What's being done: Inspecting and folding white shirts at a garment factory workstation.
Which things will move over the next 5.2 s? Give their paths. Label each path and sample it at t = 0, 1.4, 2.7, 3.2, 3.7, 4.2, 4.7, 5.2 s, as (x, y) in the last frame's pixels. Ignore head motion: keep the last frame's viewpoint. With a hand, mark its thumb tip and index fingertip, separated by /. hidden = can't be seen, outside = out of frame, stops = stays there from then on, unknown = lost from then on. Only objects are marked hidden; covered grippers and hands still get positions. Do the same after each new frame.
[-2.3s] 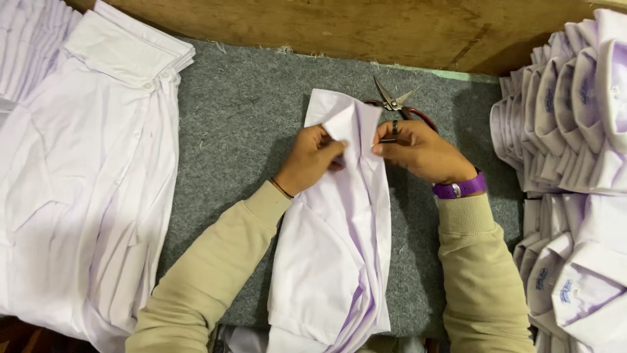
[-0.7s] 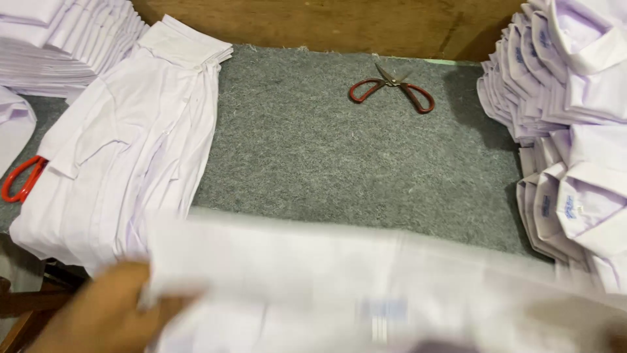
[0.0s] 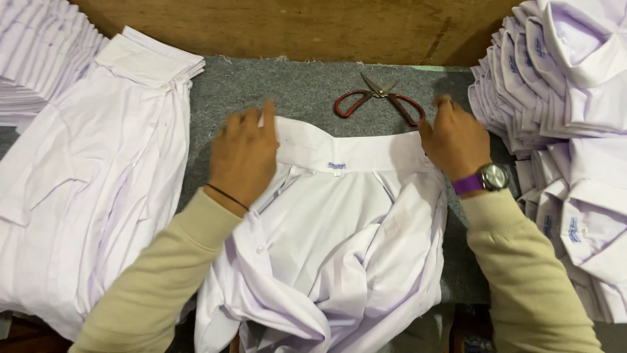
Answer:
white collared shirt: (328, 245) (333, 227) (336, 224) (334, 220) (327, 220) (334, 201) (337, 207) (344, 210)
scissors with dark red handles: (379, 98) (405, 92) (395, 91) stops
left hand: (272, 146)/(267, 105) (279, 142)/(282, 114) (309, 158)/(304, 131) (281, 133)/(272, 105) (243, 114)/(237, 116) (257, 123)/(257, 101) (289, 151)/(307, 124) (316, 173)/(335, 144)
right hand: (422, 123)/(436, 108) (403, 102)/(421, 103) (321, 162)/(330, 134) (426, 142)/(448, 120) (410, 137)/(418, 122) (419, 87)/(425, 69) (369, 126)/(376, 92) (385, 125)/(394, 120)

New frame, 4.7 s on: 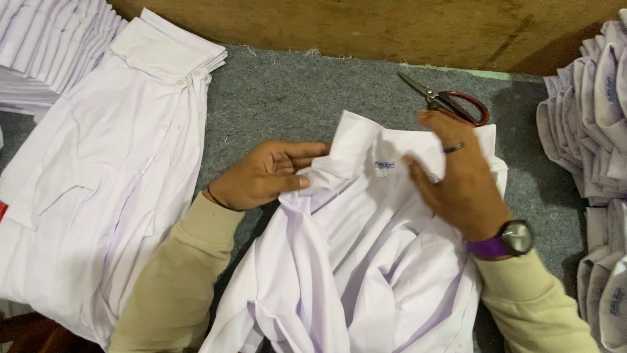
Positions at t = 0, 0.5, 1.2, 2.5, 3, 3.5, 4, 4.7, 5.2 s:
white collared shirt: (358, 250) (366, 254) (373, 248) (382, 317) (341, 264) (350, 243) (360, 245) stops
left hand: (308, 186)/(332, 150) (337, 214)/(364, 178) (320, 197)/(353, 166) (168, 290)/(218, 246) (219, 135)/(224, 121) (245, 121)/(229, 94) (336, 171)/(336, 138) (335, 170)/(339, 140) (339, 157)/(343, 137)
right hand: (408, 157)/(422, 119) (428, 161)/(441, 155) (461, 133)/(477, 127) unknown

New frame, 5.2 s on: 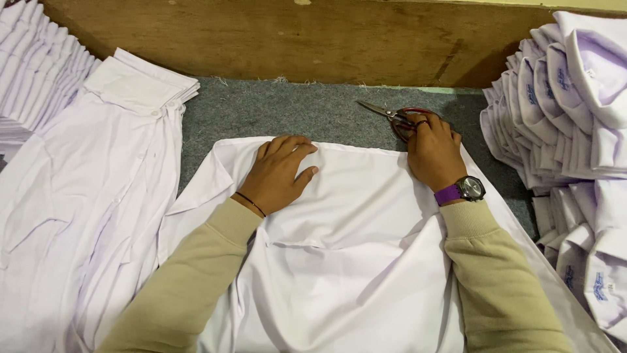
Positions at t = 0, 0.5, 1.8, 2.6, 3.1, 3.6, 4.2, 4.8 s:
white collared shirt: (338, 250) (338, 250) (321, 247) (334, 246) (330, 247) (326, 246) (332, 241) (318, 244)
left hand: (311, 170)/(314, 152) (313, 166)/(319, 157) (212, 147)/(217, 139) (288, 148)/(292, 141) (292, 150)/(291, 155) (306, 165)/(304, 152) (265, 146)/(273, 126) (220, 155)/(229, 153)
right hand: (412, 135)/(412, 118) (412, 134)/(413, 118) (372, 157)/(377, 151) (362, 156)/(364, 155) (363, 150)/(366, 150) (341, 163)/(348, 159) (377, 148)/(381, 147) (379, 152)/(385, 149)

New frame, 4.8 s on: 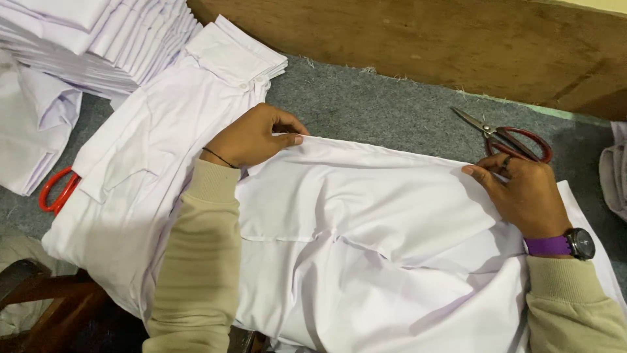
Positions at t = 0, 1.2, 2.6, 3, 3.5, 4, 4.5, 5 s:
white collared shirt: (377, 250) (386, 243) (387, 249) (386, 261) (377, 246) (388, 242) (395, 242) (392, 251)
left hand: (302, 140)/(310, 139) (298, 110)/(306, 121) (257, 134)/(265, 114) (287, 141)/(287, 134) (316, 152)/(304, 145) (271, 119)/(282, 100) (355, 181)/(352, 145) (389, 253)/(416, 211)
right hand: (468, 170)/(474, 167) (504, 175)/(502, 164) (529, 172)/(540, 172) (525, 167)/(536, 143) (497, 146)/(504, 127) (505, 143)/(511, 126) (462, 167)/(461, 159) (476, 167)/(481, 169)

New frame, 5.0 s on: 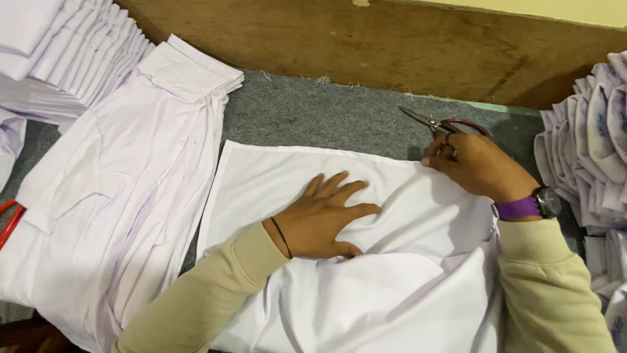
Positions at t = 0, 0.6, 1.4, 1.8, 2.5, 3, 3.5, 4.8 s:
white collared shirt: (358, 250) (365, 260) (367, 260) (376, 267) (360, 266) (367, 263) stops
left hand: (354, 252)/(375, 208) (333, 210)/(318, 160) (284, 209)/(261, 163) (276, 236)/(271, 163) (287, 268)/(274, 173) (329, 228)/(304, 164) (342, 234)/(327, 182) (274, 194)/(249, 149)
right hand: (426, 161)/(431, 164) (446, 225)/(472, 198) (431, 283)/(466, 212) (455, 288)/(479, 224) (456, 302)/(451, 215) (433, 294)/(443, 214) (434, 250)/(442, 210) (428, 279)/(449, 211)

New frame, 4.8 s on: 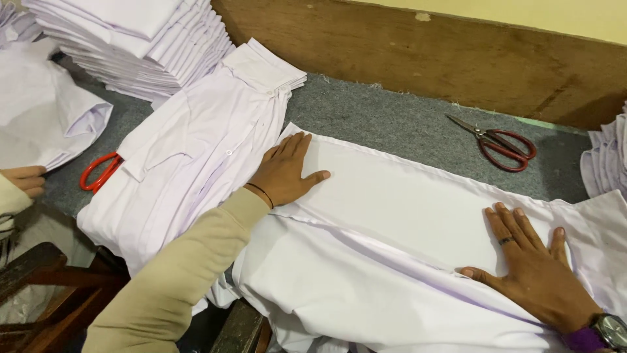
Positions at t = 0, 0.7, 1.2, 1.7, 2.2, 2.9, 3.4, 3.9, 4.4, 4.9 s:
white collared shirt: (407, 250) (419, 253) (406, 253) (413, 257) (410, 252) (412, 262) (406, 250) (409, 256) (412, 253) (404, 252)
left hand: (327, 172)/(308, 134) (316, 247)/(311, 223) (284, 249)/(281, 246) (349, 222)/(349, 184) (334, 238)/(332, 174) (388, 197)/(384, 163) (355, 175)/(348, 144) (366, 167)/(345, 132) (392, 189)/(399, 162) (331, 166)/(331, 139)
right hand: (464, 270)/(489, 209) (465, 287)/(481, 230) (471, 292)/(486, 226) (455, 270)/(468, 215) (451, 285)/(470, 215) (435, 220)/(439, 187) (458, 216)/(477, 187) (470, 213)/(492, 188) (473, 220)/(495, 188) (473, 219)/(496, 187)

